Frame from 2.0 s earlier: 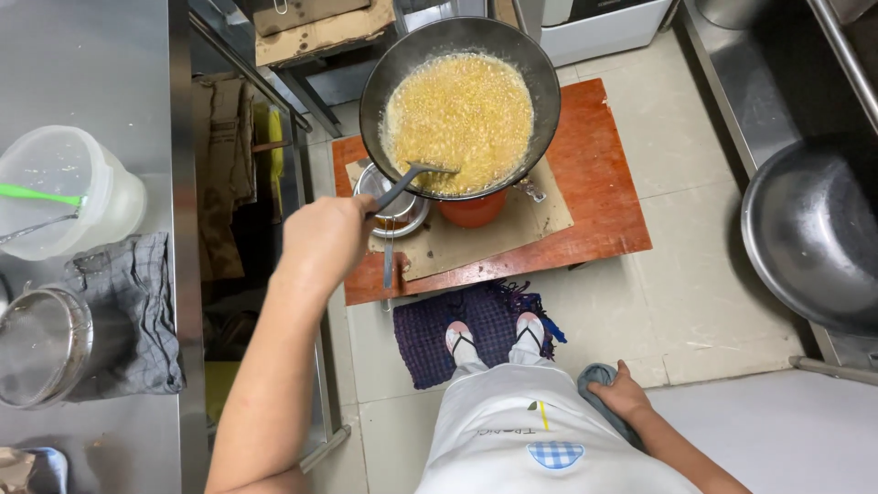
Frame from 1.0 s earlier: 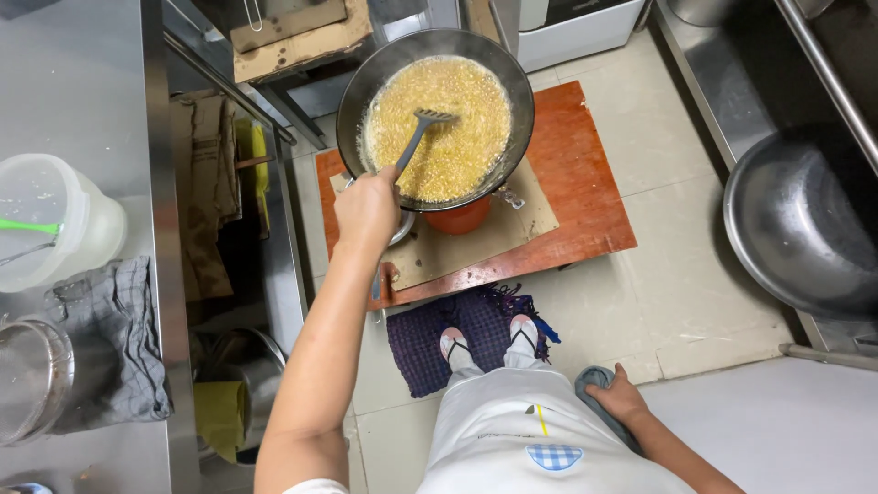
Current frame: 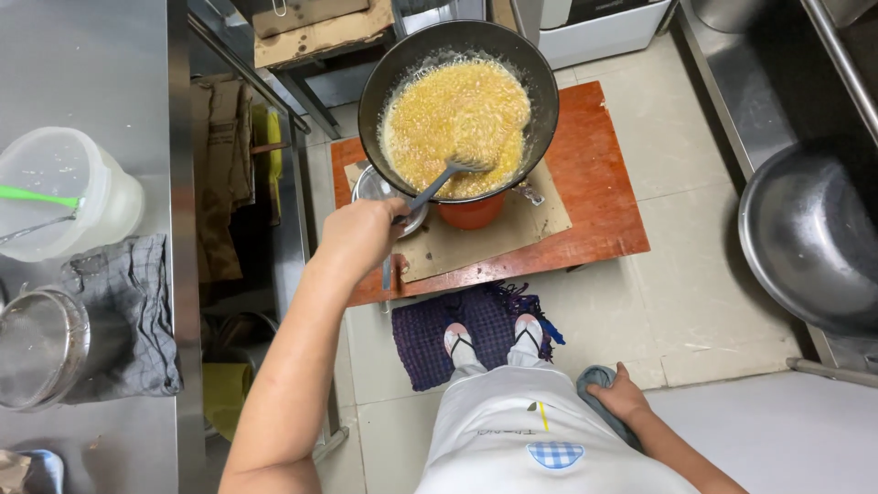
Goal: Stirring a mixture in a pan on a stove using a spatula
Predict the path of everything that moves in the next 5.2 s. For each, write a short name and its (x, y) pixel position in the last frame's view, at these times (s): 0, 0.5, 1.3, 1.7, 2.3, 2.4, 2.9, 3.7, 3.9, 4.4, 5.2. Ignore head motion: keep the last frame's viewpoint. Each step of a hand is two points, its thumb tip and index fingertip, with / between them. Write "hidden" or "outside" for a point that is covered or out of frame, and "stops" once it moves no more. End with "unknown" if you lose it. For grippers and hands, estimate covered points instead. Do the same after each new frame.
gray slotted spatula: (438, 184) (388, 197) (455, 128) (413, 133) (404, 184) (404, 188) (417, 184) (454, 132) (458, 147) (427, 189) (433, 167)
left hand: (381, 228)/(405, 216) (346, 232)/(358, 228) (429, 176)/(433, 165) (374, 192)/(394, 168) (404, 261)/(380, 232) (354, 242)/(381, 225) (382, 222)/(393, 217) (431, 181)/(437, 169) (431, 196)/(435, 186) (384, 225)/(394, 218) (391, 231)/(413, 207)

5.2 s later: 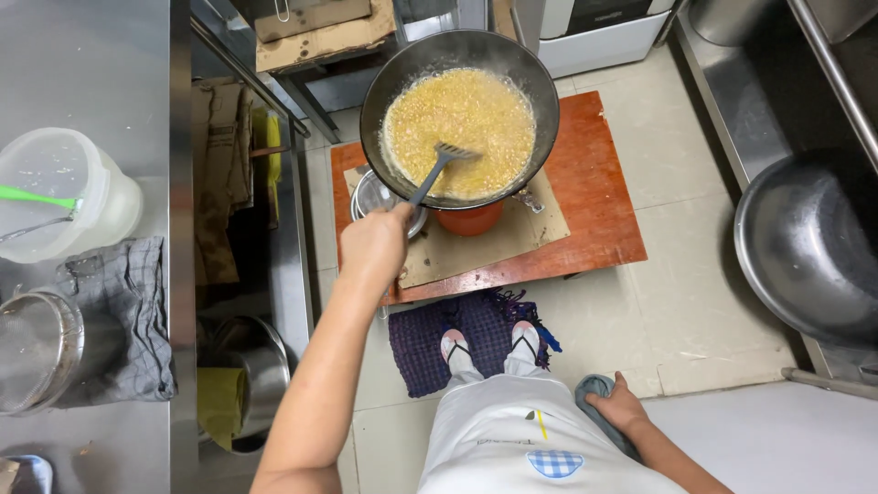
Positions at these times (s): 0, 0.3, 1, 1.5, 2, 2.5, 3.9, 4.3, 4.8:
gray slotted spatula: (434, 174) (454, 143) (411, 173) (414, 188) (406, 180) (394, 179) (396, 194) (391, 154) (413, 160)
left hand: (390, 237)/(413, 214) (422, 191)/(433, 176) (385, 249)/(388, 218) (382, 251)/(386, 235) (392, 248)/(395, 233) (396, 268)/(394, 249) (395, 278)/(395, 259) (391, 222)/(391, 204) (406, 211)/(406, 198)

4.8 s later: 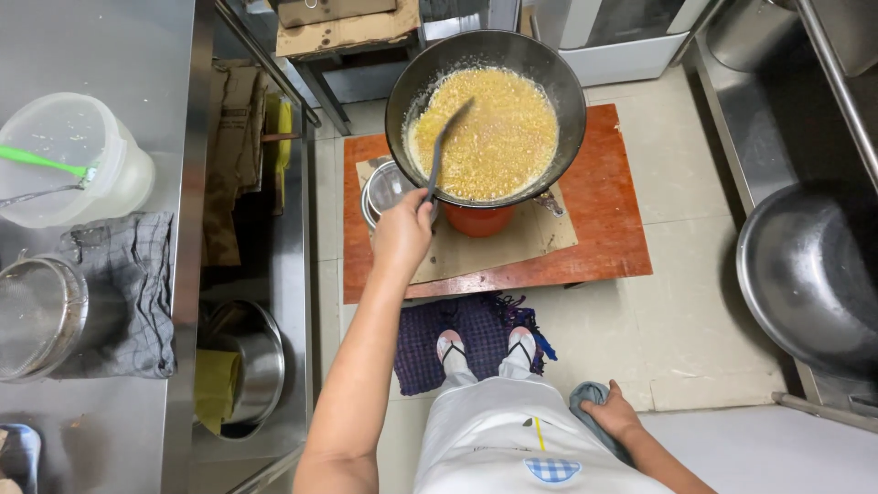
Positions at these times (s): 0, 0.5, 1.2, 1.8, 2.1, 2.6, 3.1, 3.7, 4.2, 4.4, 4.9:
gray slotted spatula: (438, 154) (485, 188) (454, 165) (399, 126) (425, 113) (489, 120) (470, 179) (435, 191) (472, 137) (473, 125) (423, 161)
left hand: (426, 204)/(426, 192) (456, 246)/(460, 228) (430, 221)/(433, 208) (387, 173)/(388, 164) (409, 152)/(412, 146) (467, 155)/(471, 146) (428, 208)/(438, 204) (412, 254)/(412, 221) (449, 177)/(454, 170) (437, 176)/(454, 155) (391, 216)/(404, 199)

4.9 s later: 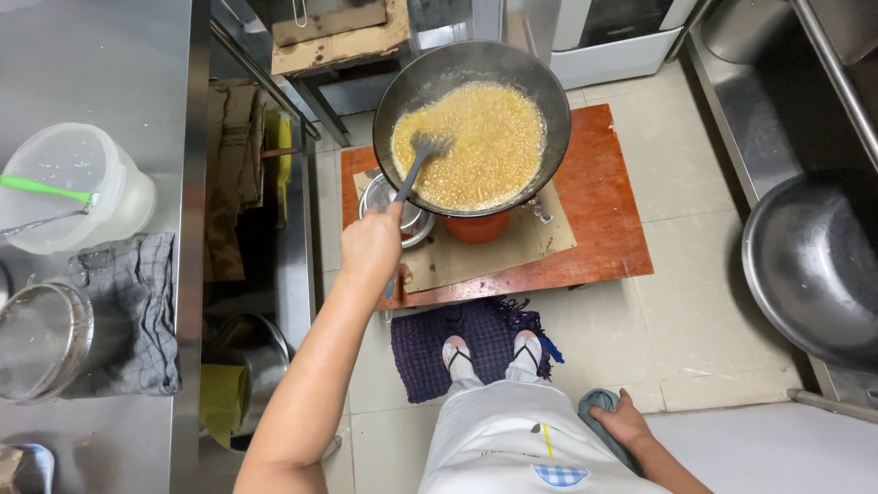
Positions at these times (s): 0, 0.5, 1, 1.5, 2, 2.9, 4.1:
gray slotted spatula: (413, 172) (407, 205) (440, 194) (453, 138) (473, 172) (403, 212) (418, 161)
left hand: (384, 227)/(396, 211) (374, 253)/(379, 242) (404, 240)/(418, 229) (433, 180)/(440, 168) (451, 220)/(453, 201) (368, 249)/(378, 240) (382, 216)/(403, 191)

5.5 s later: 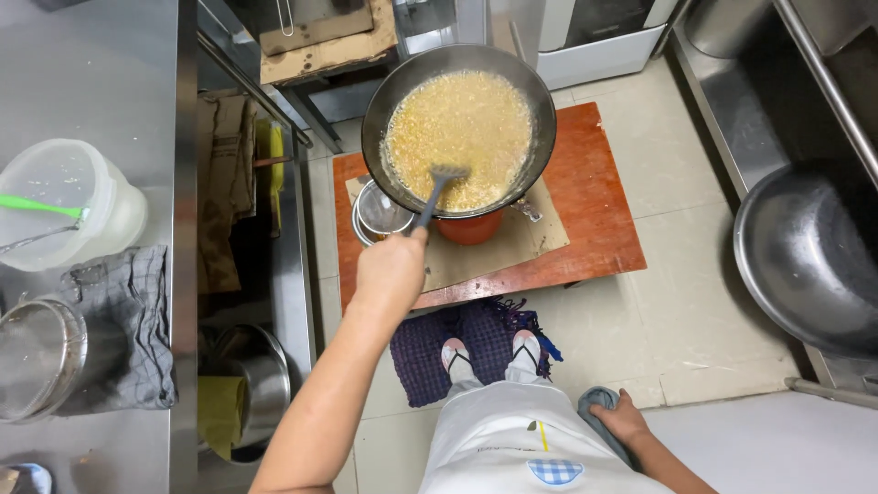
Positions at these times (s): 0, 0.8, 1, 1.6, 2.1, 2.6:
gray slotted spatula: (434, 198) (436, 196) (454, 171) (433, 194) (458, 199) (466, 189)
left hand: (405, 253)/(417, 241) (414, 246)/(423, 240) (426, 228)/(435, 210) (424, 242)/(427, 238) (439, 258)/(448, 245) (445, 245)/(452, 233)

